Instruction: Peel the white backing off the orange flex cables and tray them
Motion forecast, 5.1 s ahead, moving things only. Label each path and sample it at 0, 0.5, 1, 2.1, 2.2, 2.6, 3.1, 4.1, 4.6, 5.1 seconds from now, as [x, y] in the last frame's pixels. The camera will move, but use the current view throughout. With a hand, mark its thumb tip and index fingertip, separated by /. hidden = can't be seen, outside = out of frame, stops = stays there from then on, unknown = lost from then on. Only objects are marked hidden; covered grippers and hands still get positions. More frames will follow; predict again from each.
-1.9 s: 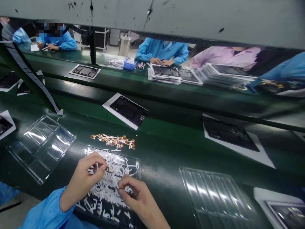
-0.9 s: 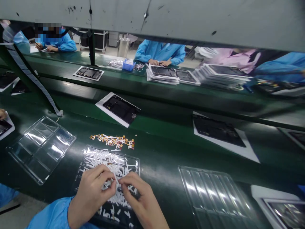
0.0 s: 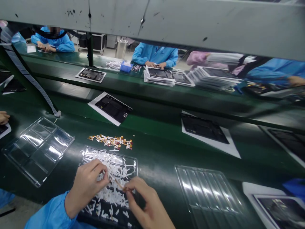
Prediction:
orange flex cable: [117, 183] [120, 187] [117, 179] [115, 178] [115, 175] [116, 175] [114, 169] [51, 145] [44, 143] [44, 143]
orange flex cable: hidden hidden hidden hidden hidden hidden hidden hidden [112, 138] [119, 151]
left hand: [103, 169]/[105, 173] [120, 188]/[122, 191] [112, 181]/[114, 184] [111, 176]/[111, 181] [111, 174]/[111, 180] [118, 177]/[116, 189] [113, 170]/[110, 187] [39, 134]/[39, 138] [40, 141]/[40, 138] [117, 152]/[119, 147]
right hand: [128, 189]/[124, 195] [122, 195]/[113, 165] [121, 181]/[118, 181] [122, 176]/[118, 181] [121, 179]/[117, 183] [124, 178]/[117, 176] [118, 177]/[113, 170] [122, 146]/[119, 147] [117, 138]/[115, 142] [122, 151]/[121, 154]

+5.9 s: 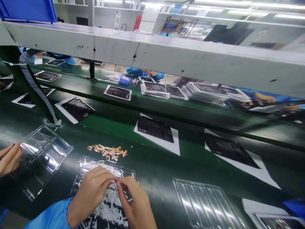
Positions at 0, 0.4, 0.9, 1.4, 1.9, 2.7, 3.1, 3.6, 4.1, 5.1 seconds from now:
orange flex cable: [117, 180] [116, 178] [113, 177] [116, 183] [110, 180] [112, 183] [105, 181] [115, 188] [113, 190] [118, 185]
left hand: [112, 177]/[118, 181] [112, 179]/[116, 180] [109, 177]/[113, 179] [102, 178]/[107, 182] [106, 176]/[110, 177] [101, 176]/[105, 177] [102, 177]/[105, 182] [110, 187]/[115, 186] [102, 180]/[105, 182] [114, 186]/[116, 191]
right hand: [119, 183]/[115, 185] [117, 182]/[114, 182] [115, 183]/[111, 185] [116, 182]/[114, 190] [113, 183]/[113, 188] [117, 184]/[117, 192] [113, 195]/[113, 196] [117, 190]/[112, 194] [122, 198]/[117, 204] [123, 184]/[119, 188]

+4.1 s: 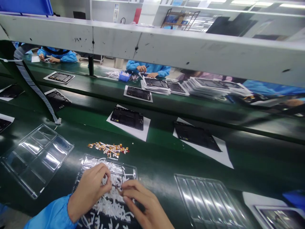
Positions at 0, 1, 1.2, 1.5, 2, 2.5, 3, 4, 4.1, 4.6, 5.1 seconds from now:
orange flex cable: [116, 188] [120, 183] [120, 180] [118, 176] [116, 172] [116, 174] [86, 166] [36, 153] stops
orange flex cable: hidden hidden hidden hidden hidden hidden hidden [119, 171] [119, 173] [118, 180] [116, 181]
left hand: [104, 177]/[108, 179] [117, 183]/[119, 188] [116, 183]/[119, 185] [117, 175]/[118, 178] [115, 174]/[115, 158] [113, 177]/[115, 159] unknown
right hand: [125, 195]/[120, 201] [126, 181]/[121, 186] [126, 181]/[121, 183] [123, 185]/[118, 189] [121, 181]/[117, 176] [122, 177]/[118, 175] [124, 172]/[121, 173] [121, 173]/[121, 174] [120, 176]/[119, 174] [118, 182]/[118, 189] [117, 183]/[113, 184]

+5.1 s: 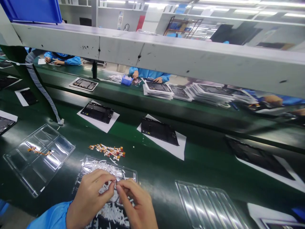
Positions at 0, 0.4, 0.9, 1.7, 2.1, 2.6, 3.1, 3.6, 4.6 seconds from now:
left hand: [112, 181]/[117, 181] [109, 182]/[114, 184] [108, 186]/[113, 186] [106, 183]/[109, 187] [103, 187]/[106, 189] [111, 189]/[115, 178] [107, 186]/[112, 179] [108, 185]/[111, 186] [108, 186]/[113, 186]
right hand: [118, 185]/[113, 187] [115, 187]/[111, 191] [118, 185]/[118, 192] [111, 187]/[111, 195] [116, 190]/[117, 198] [113, 186]/[114, 193] [114, 186]/[112, 192] [114, 188]/[112, 194] [114, 188]/[114, 195]

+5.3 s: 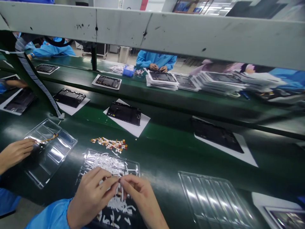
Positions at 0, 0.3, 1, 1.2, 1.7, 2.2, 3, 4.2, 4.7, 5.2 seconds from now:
orange flex cable: [119, 180] [117, 182] [116, 183] [115, 183] [114, 188] [115, 182] [102, 171] [115, 181] [123, 195] [116, 187]
left hand: [114, 183]/[118, 182] [112, 182]/[115, 183] [112, 185]/[116, 185] [110, 182]/[113, 186] [104, 177]/[108, 181] [111, 176]/[113, 182] [99, 165]/[101, 172] [103, 170]/[106, 172] [121, 197]/[123, 202] [112, 187]/[113, 192]
right hand: [120, 177]/[116, 185] [117, 182]/[112, 188] [117, 184]/[116, 191] [114, 185]/[113, 192] [116, 187]/[116, 197] [118, 192]/[119, 198] [111, 188]/[112, 180] [125, 186]/[121, 189] [122, 204]/[114, 175] [121, 192]/[114, 190]

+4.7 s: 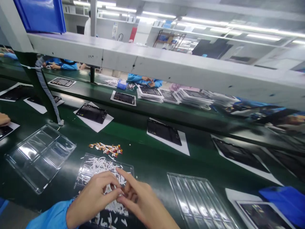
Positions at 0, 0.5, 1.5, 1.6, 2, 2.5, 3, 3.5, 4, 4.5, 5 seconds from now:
orange flex cable: [121, 191] [114, 184] [111, 172] [112, 176] [111, 175] [111, 179] [84, 173] [45, 153] stops
left hand: [120, 191]/[121, 195] [112, 184]/[112, 189] [111, 171]/[111, 178] [114, 174]/[111, 184] [112, 176]/[114, 185] [108, 178]/[111, 186] [83, 174]/[87, 173] unknown
right hand: [120, 198]/[113, 171] [119, 186]/[114, 185] [116, 182]/[112, 184] [117, 184]/[113, 186] [115, 183]/[111, 178] [118, 181]/[114, 184] [82, 172]/[80, 175] [40, 140]/[42, 137] [110, 145]/[110, 145] [109, 144]/[109, 146] [113, 144]/[112, 147]

